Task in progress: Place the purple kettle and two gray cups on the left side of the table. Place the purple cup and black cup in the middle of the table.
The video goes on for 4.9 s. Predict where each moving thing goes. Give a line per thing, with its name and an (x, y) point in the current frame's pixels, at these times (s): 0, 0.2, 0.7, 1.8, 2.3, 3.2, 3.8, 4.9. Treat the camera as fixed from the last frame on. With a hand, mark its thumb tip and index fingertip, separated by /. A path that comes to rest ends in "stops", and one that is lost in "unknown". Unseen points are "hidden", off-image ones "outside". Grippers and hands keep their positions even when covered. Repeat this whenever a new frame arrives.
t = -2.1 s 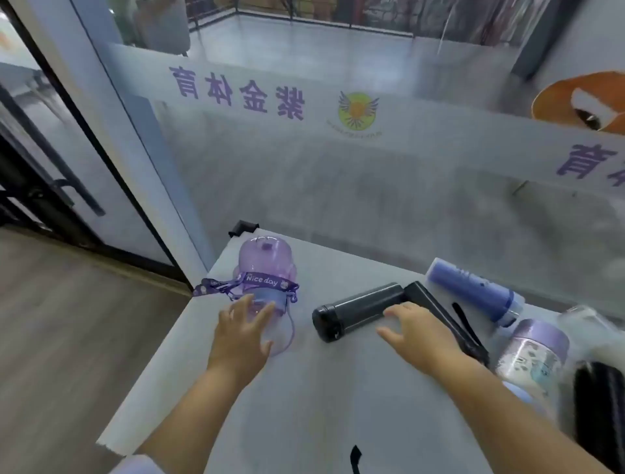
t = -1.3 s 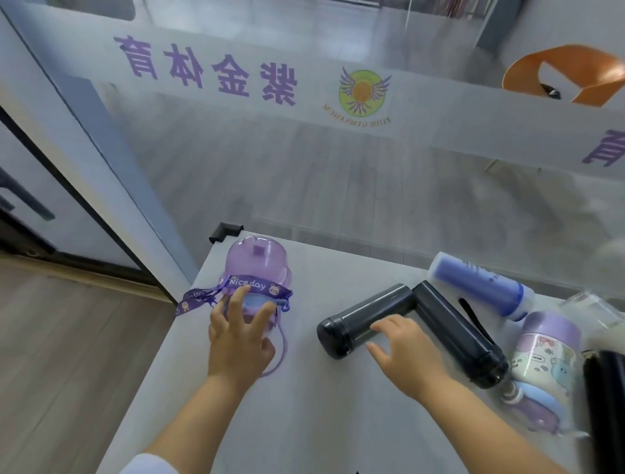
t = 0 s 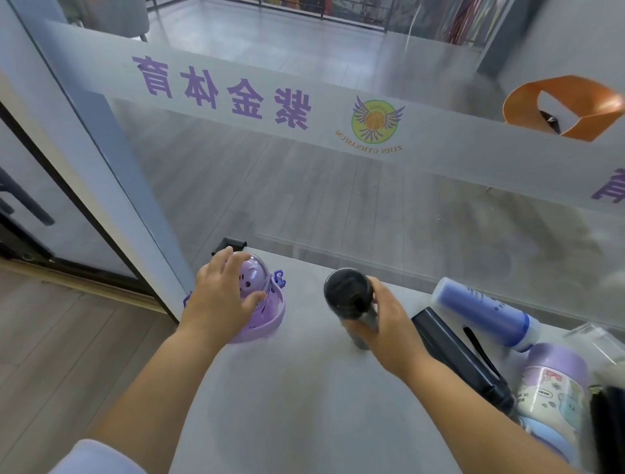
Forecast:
purple kettle with strap: (255, 298) (256, 298) (254, 298) (215, 294) stops
gray cup with black lid: (353, 306) (368, 305) (376, 314) (369, 312) stops
gray cup with wrist strap: (462, 360) (462, 360) (462, 360) (452, 368) (437, 358) (450, 325) (450, 326) (443, 329)
periwinkle cup with blue stripes: (485, 313) (485, 313) (485, 313) (485, 313) (480, 310) (513, 314) (520, 323) (529, 319)
left hand: (262, 293)/(248, 256) (263, 294)/(249, 259) (265, 297)/(255, 270) (467, 413)/(507, 375) (463, 420)/(477, 371) (492, 344)/(452, 299) (494, 338)/(448, 282) (507, 434)/(487, 415)
right hand: (343, 317)/(353, 280) (357, 315)/(376, 280) (369, 329)/(388, 301) (552, 364)/(550, 349) (514, 346)/(522, 302) (532, 333)/(547, 292) (529, 331)/(522, 281) outside

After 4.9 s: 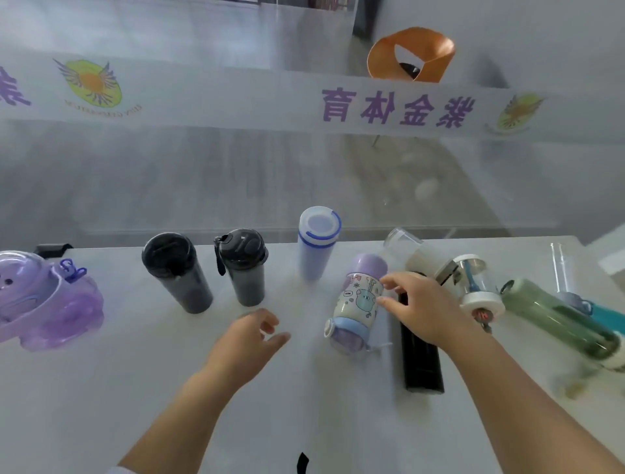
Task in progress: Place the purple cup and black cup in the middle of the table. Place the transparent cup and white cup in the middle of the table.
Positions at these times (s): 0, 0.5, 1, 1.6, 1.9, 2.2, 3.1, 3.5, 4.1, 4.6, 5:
purple cartoon cup: (356, 303) (366, 298) (364, 301) (362, 297) (367, 290) (362, 291) stops
tall black thermos cup: (421, 344) (421, 344) (412, 328) (418, 327) (427, 305) (425, 271) (424, 267) (421, 259) stops
left hand: (288, 332)/(278, 323) (380, 345)/(341, 316) (377, 346)/(343, 321) (378, 311)/(368, 260) (385, 299)/(376, 252) (384, 304)/(368, 254) (388, 300)/(373, 252) (439, 325)/(414, 309) (469, 365)/(456, 345) (441, 316)/(456, 282) (440, 289)/(444, 261)
right hand: (379, 298)/(380, 281) (429, 352)/(446, 324) (412, 359)/(430, 347) (425, 360)/(440, 345) (451, 327)/(461, 315) (453, 262)/(463, 237) (433, 252)/(431, 211) (496, 281)/(496, 256) (550, 377)/(554, 358) (530, 319)/(520, 297) (518, 317)/(486, 300)

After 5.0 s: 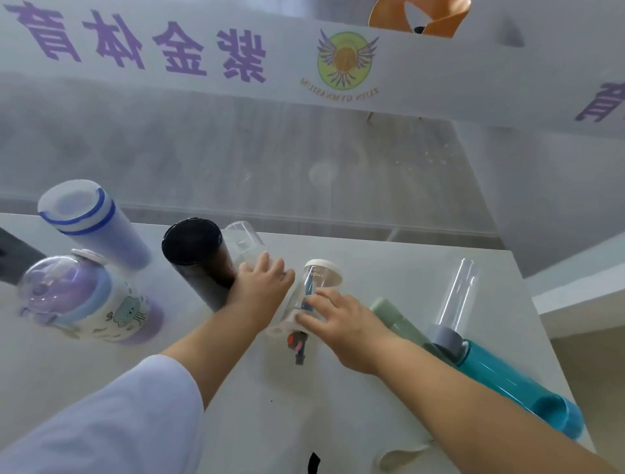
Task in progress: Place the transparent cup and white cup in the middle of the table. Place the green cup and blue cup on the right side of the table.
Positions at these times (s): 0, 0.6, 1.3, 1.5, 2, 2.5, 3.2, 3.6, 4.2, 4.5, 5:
transparent cup with beige sleeve: (250, 249) (271, 247) (271, 214) (271, 214) (267, 215) (266, 226) stops
white cup with loop lid: (311, 301) (318, 304) (347, 266) (344, 263) (344, 271) (369, 271) stops
green bottle: (405, 329) (405, 329) (405, 329) (405, 329) (405, 329) (405, 329) (405, 329) (517, 402) (513, 383) (433, 339) (384, 329)
teal blue cup with strap: (520, 389) (520, 389) (520, 389) (520, 389) (520, 389) (520, 389) (520, 389) (499, 383) (512, 379) (513, 365) (510, 360)
left hand: (267, 302)/(286, 266) (279, 277)/(289, 229) (278, 224)/(254, 205) (276, 225)/(254, 204) (292, 239)/(275, 216) (332, 333)/(320, 309) (444, 405)/(465, 363) (446, 401)/(481, 364) (476, 386)/(461, 329) (431, 342)/(400, 300) (392, 350)/(365, 306)
right hand: (349, 351)/(314, 324) (335, 334)/(303, 319) (339, 293)/(355, 258) (333, 281)/(352, 249) (341, 293)/(358, 264) (413, 332)/(427, 309) (563, 434)/(568, 414) (554, 428)/(553, 386) (559, 429)/(566, 384) (551, 392)/(562, 339) (535, 373)/(530, 321)

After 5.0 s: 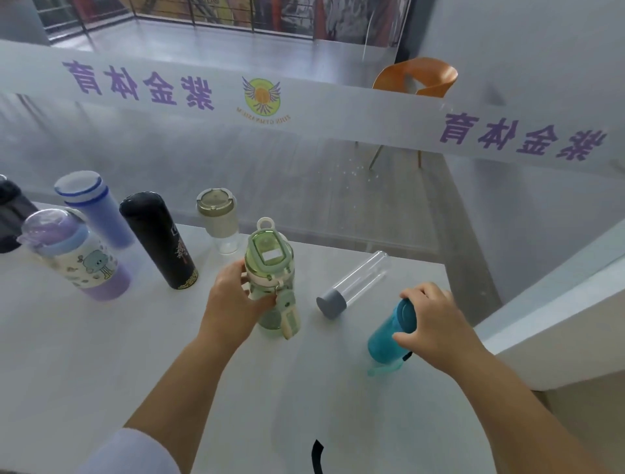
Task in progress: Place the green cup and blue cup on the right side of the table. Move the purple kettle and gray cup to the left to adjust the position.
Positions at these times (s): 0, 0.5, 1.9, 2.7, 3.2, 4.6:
slim clear bottle with gray cap: (352, 283) (352, 283) (338, 261) (341, 262) (347, 261) hidden
left hand: (276, 299)/(260, 263) (270, 338)/(259, 323) (258, 344)/(249, 326) (259, 342)/(250, 323) (249, 330)/(240, 309) outside
right hand: (393, 330)/(397, 290) (379, 315)/(387, 284) (338, 277)/(336, 251) (335, 263)/(346, 230) (341, 255)/(359, 221) outside

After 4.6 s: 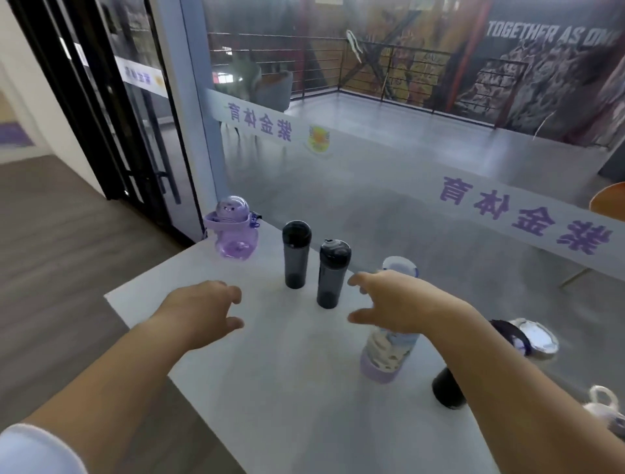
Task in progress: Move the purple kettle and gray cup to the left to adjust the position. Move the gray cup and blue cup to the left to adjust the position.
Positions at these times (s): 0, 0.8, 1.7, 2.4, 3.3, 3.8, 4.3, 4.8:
purple kettle with strap: (234, 230) (234, 230) (248, 241) (263, 228) (268, 220) (261, 214) stops
gray cup with black lid: (296, 253) (296, 253) (289, 253) (287, 234) (287, 222) (292, 218) stops
periwinkle cup with blue stripes: (399, 269) (399, 269) (399, 269) (399, 269) (399, 269) (399, 269) (399, 269) (388, 282)
left hand: (246, 316)/(241, 295) (202, 216)/(201, 208) (237, 213)/(242, 193) (249, 203)/(263, 184) (256, 197)/(267, 179) (254, 189)/(257, 189) (305, 239)/(318, 228) (338, 263)/(355, 242)
right hand: (342, 313)/(346, 280) (255, 217)/(264, 204) (273, 228)/(295, 223) (279, 217)/(291, 208) (276, 204)/(296, 191) (296, 196)/(309, 190) (355, 246)/(373, 238) (384, 270)/(406, 250)

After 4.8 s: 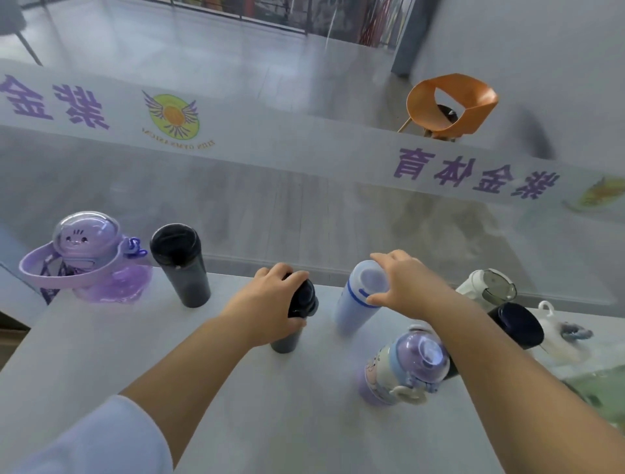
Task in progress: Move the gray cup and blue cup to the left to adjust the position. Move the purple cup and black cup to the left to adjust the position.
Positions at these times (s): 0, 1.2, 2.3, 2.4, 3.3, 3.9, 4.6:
gray cup with wrist strap: (294, 312) (252, 274) stops
periwinkle cup with blue stripes: (360, 296) (315, 283) (320, 285) stops
purple cartoon cup: (404, 366) (404, 366) (404, 366) (404, 366) (404, 366) (415, 375) (397, 323)
tall black thermos cup: (506, 330) (506, 330) (506, 330) (506, 330) (506, 330) (479, 344) (458, 326)
left hand: (307, 317)/(309, 271) (255, 275)/(257, 231) (262, 273)/(257, 239) (264, 275)/(258, 250) (420, 394)/(417, 346) (438, 384)/(439, 344) (419, 327)/(418, 289)
right hand: (366, 297)/(372, 253) (309, 277)/(318, 250) (319, 274)/(326, 235) (334, 271)/(338, 235) (532, 391)/(543, 357) (512, 352)/(512, 296) (485, 319)/(472, 283)

